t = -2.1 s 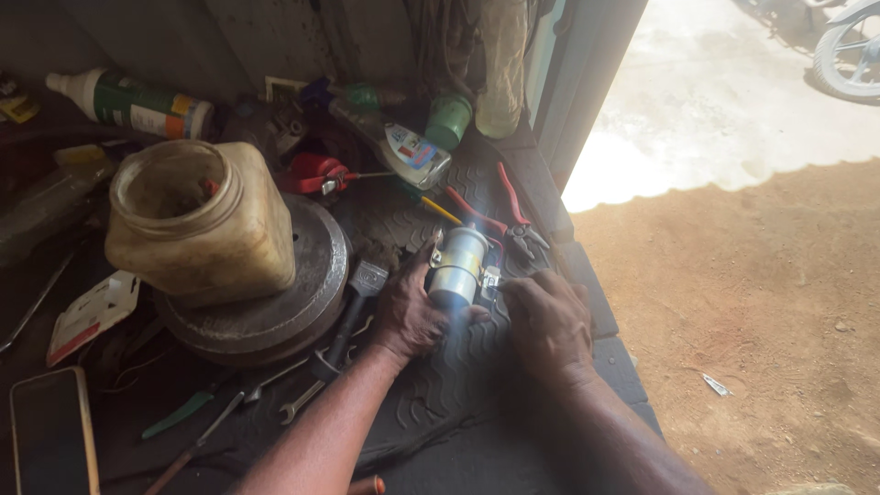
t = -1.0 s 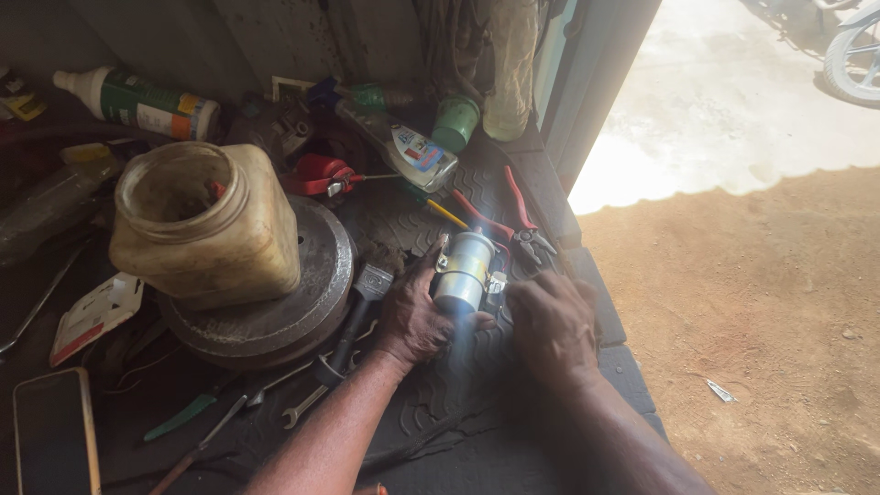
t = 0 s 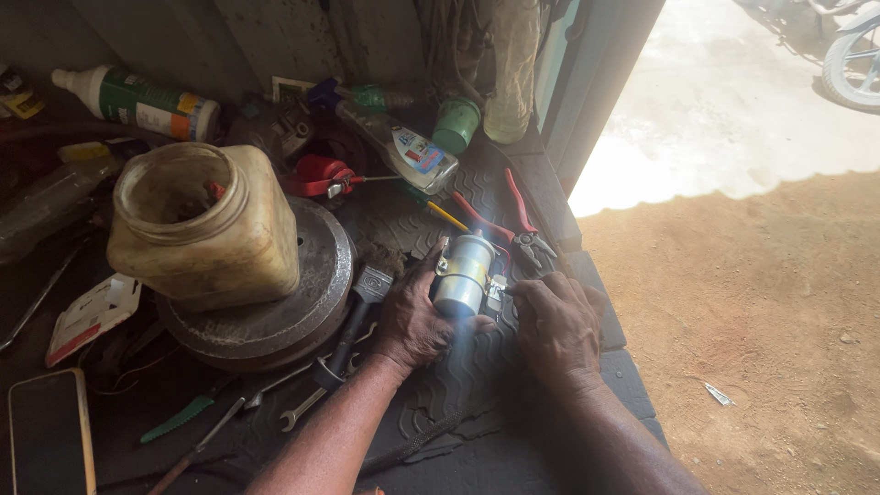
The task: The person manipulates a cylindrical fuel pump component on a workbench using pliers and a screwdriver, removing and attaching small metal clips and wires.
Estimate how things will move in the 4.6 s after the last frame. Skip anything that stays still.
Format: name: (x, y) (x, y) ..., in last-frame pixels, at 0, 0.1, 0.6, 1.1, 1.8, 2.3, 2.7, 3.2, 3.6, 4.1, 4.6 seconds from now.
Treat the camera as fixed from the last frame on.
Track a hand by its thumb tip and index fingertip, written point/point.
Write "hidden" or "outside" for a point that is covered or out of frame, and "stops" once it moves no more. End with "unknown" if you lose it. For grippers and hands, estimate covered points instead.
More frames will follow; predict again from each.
left hand: (493, 330)/(438, 239) (494, 330)/(438, 237) (495, 329)/(438, 238) (494, 327)/(441, 237) (498, 331)/(441, 237) (503, 330)/(454, 248) (503, 331)/(446, 249) (494, 320)/(444, 244) (492, 320)/(447, 248) (494, 322)/(447, 245) (492, 323)/(450, 258)
right hand: (520, 298)/(515, 292) (516, 300)/(513, 294) (517, 294)/(514, 294) (516, 296)/(513, 291) (515, 298)/(512, 297) (522, 302)/(522, 300) (538, 302)/(534, 295) (523, 288)/(521, 283) (520, 294)/(515, 289) (515, 296)/(512, 291) (513, 297)/(511, 293)

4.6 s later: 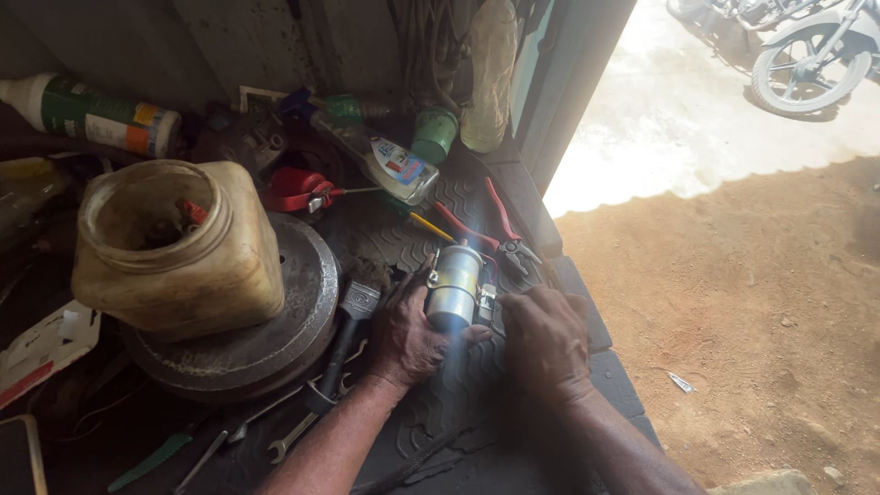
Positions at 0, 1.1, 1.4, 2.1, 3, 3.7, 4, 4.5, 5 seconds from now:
silver metal cylinder with mounting bracket: (455, 287) (453, 292) (447, 286) (446, 285) (446, 287) (445, 286) (445, 284) (456, 291) (451, 317)
small thin metal hand tool: (499, 298) hidden hidden (477, 299) (486, 305) (485, 298) (483, 295) (496, 304) (508, 313)
left hand: (489, 334)/(441, 269) (486, 332)/(426, 254) (459, 315)/(430, 260) (443, 309)/(429, 254) (442, 309)/(429, 252) (443, 310)/(429, 254) (442, 308)/(426, 251) (465, 326)/(427, 258) (483, 362)/(416, 277)
right hand: (508, 306)/(506, 302) (522, 303)/(515, 295) (518, 305)/(508, 293) (492, 303)/(485, 297) (497, 309)/(487, 299) (498, 311)/(487, 304) (494, 305)/(485, 298) (534, 293)/(525, 280) (513, 322)/(515, 315)

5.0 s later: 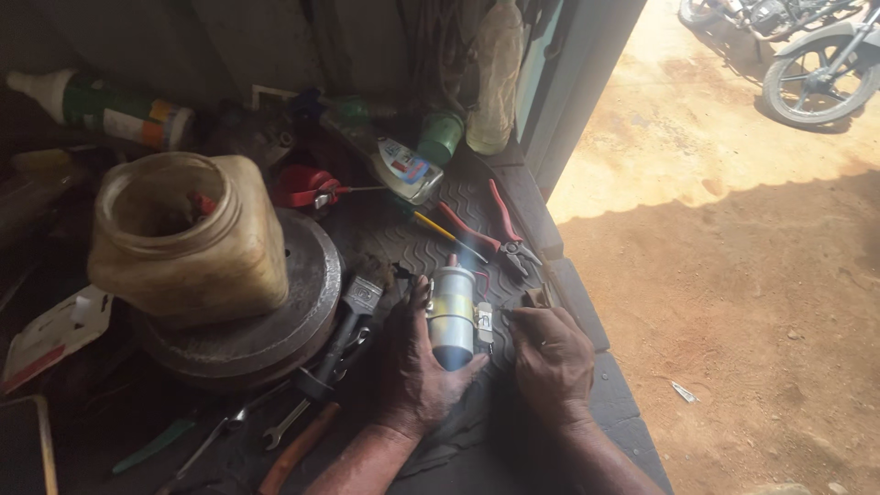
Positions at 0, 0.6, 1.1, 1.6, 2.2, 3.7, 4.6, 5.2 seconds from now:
silver metal cylinder with mounting bracket: (452, 315) (458, 318) (453, 311) (453, 311) (459, 309) (457, 308) (460, 297) (447, 286)
small thin metal hand tool: (509, 312) (533, 293) (501, 293) (492, 306) (496, 300) (497, 303) (523, 304) (503, 315)
left hand: (484, 360)/(419, 276) (481, 366)/(432, 293) (476, 357)/(432, 299) (480, 359)/(438, 298) (482, 358)/(437, 296) (480, 358)/(439, 295) (476, 330)/(433, 286) (487, 303)/(414, 266)
right hand: (514, 321)/(516, 314) (532, 314)/(533, 306) (509, 309)/(505, 293) (505, 314)/(502, 303) (509, 313)/(505, 301) (508, 313)/(508, 305) (522, 311)/(527, 289) (498, 325)/(493, 311)

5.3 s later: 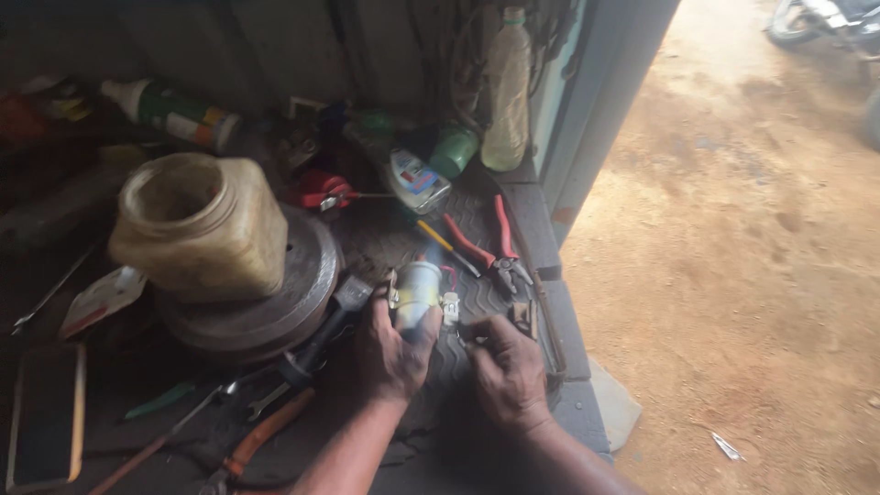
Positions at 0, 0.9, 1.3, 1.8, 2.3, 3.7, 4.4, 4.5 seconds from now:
small thin metal hand tool: (476, 341) (458, 305) (459, 314) (461, 307) (464, 313) stops
left hand: (438, 310)/(395, 273) (414, 298)/(396, 272) (415, 293)/(393, 271) (411, 291)/(400, 275) (413, 299)/(404, 267) stops
right hand: (474, 342)/(472, 330) (473, 320)/(471, 310) (468, 325)/(464, 313) (474, 319)/(472, 313) (479, 325)/(474, 316) (467, 332)/(457, 324) stops

